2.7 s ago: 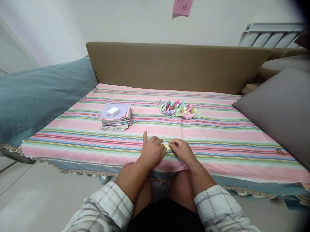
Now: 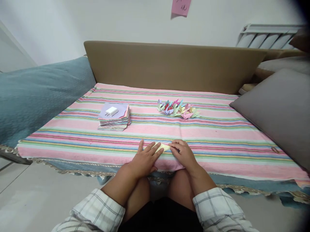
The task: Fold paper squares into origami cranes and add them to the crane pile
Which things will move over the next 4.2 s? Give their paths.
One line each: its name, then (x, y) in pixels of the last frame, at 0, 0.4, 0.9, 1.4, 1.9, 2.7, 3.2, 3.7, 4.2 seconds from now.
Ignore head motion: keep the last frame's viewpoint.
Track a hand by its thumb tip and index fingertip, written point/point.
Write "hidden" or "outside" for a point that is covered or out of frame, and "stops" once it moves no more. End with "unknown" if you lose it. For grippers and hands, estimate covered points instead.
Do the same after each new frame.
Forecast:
pale yellow origami paper: (163, 148) (163, 147) (163, 148) (163, 147) (163, 148) (164, 147) (162, 148) (159, 148) (154, 148)
right hand: (172, 147)/(168, 145) (172, 147)/(169, 147) (172, 147)/(169, 147) (168, 158)/(165, 148) (170, 155)/(168, 150) (175, 147)/(171, 145) (164, 160)/(167, 146) (160, 162)/(161, 144) (157, 161)/(156, 148)

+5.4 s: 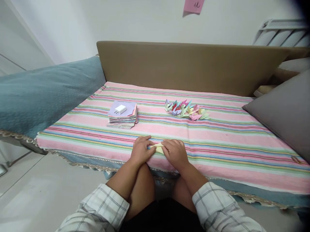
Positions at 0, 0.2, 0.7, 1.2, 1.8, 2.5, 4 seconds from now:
pale yellow origami paper: (159, 148) (159, 148) (158, 148) (158, 147) (158, 148) (160, 148) (167, 147)
left hand: (154, 147)/(154, 145) (154, 146)/(155, 145) (152, 145)/(152, 146) (151, 145)/(154, 143) (151, 146)/(156, 144) (152, 153)/(160, 142) (159, 167)/(167, 150)
right hand: (163, 147)/(161, 143) (162, 145)/(161, 143) (163, 146)/(160, 144) (164, 148)/(160, 145) (164, 148)/(161, 143) (163, 149)/(161, 144) (173, 143)/(172, 142)

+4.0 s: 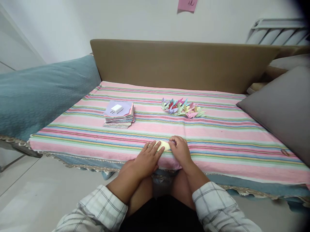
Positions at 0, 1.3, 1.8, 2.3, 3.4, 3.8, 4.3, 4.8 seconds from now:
pale yellow origami paper: (164, 146) (165, 146) (157, 147) (155, 146) (161, 147) (163, 147) (165, 146) (161, 146)
left hand: (157, 165)/(164, 148) (158, 166)/(165, 149) (156, 163)/(163, 149) (150, 161)/(156, 148) (156, 156)/(161, 138) (155, 159)/(160, 140) (158, 163)/(164, 146) (159, 160)/(165, 145)
right hand: (170, 142)/(169, 141) (171, 156)/(179, 142) (154, 163)/(159, 143) (153, 163)/(157, 146) (166, 150)/(163, 142) (162, 148)/(164, 141) (173, 147)/(172, 139) (155, 155)/(160, 139)

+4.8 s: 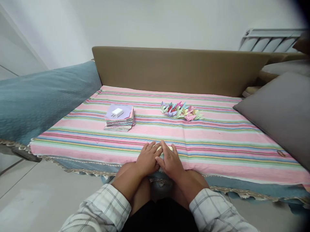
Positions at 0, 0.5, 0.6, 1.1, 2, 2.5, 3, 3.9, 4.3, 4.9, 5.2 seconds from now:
pale yellow origami paper: (161, 149) (162, 149) (161, 149) (160, 148) (160, 148) (162, 148) (159, 148) (155, 146) (166, 151) (161, 148) (163, 148)
left hand: (159, 163)/(164, 147) (156, 165)/(160, 146) (153, 165)/(158, 146) (154, 154)/(150, 138) (155, 159)/(150, 141) (158, 166)/(164, 152) (156, 167)/(163, 153) (179, 164)/(175, 144) (169, 164)/(167, 144) (156, 166)/(161, 144) (157, 166)/(161, 144)
right hand: (156, 158)/(160, 142) (161, 159)/(166, 145) (162, 159)/(167, 145) (164, 158)/(170, 145) (165, 158)/(170, 145) (166, 158)/(174, 144) (157, 160)/(160, 144) (165, 161)/(166, 146) (167, 162)/(168, 145) (159, 168)/(159, 150) (169, 163)/(172, 149)

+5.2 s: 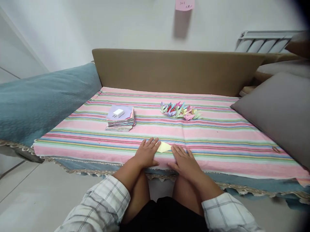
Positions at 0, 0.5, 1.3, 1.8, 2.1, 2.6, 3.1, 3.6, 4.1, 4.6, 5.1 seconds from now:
left hand: (158, 164)/(161, 143) (158, 164)/(158, 143) (159, 150)/(160, 150) (158, 148)/(156, 150) (158, 148)/(156, 151) (157, 148)/(159, 145) (153, 147)/(159, 143) (161, 158)/(167, 151) (163, 154)/(163, 150) (156, 148)/(161, 149) (161, 151)/(162, 148)
right hand: (170, 161)/(172, 147) (161, 160)/(161, 146) (165, 149)/(164, 150) (163, 147)/(166, 150) (163, 148)/(166, 150) (165, 148)/(164, 147) (168, 148)/(164, 145) (167, 148)/(165, 145) (170, 147)/(164, 146) (165, 151)/(163, 149) (165, 150)/(165, 150)

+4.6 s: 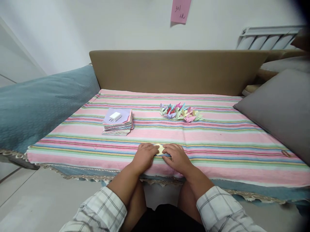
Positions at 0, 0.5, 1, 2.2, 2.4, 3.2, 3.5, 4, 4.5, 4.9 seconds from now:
left hand: (155, 154)/(161, 154) (161, 157)/(162, 153) (161, 154)/(161, 152) (157, 152)/(160, 148) (157, 151)/(163, 149) (153, 153)/(158, 153) (158, 162)/(163, 151) (161, 173)/(166, 153) (159, 172)/(163, 153) (157, 164)/(159, 148)
right hand: (165, 156)/(163, 154) (165, 156)/(165, 155) (165, 155)/(165, 155) (167, 152)/(166, 150) (168, 153)/(165, 148) (164, 170)/(161, 153) (164, 170)/(160, 153) (172, 173)/(167, 155) (161, 171)/(161, 152) (163, 168)/(161, 152)

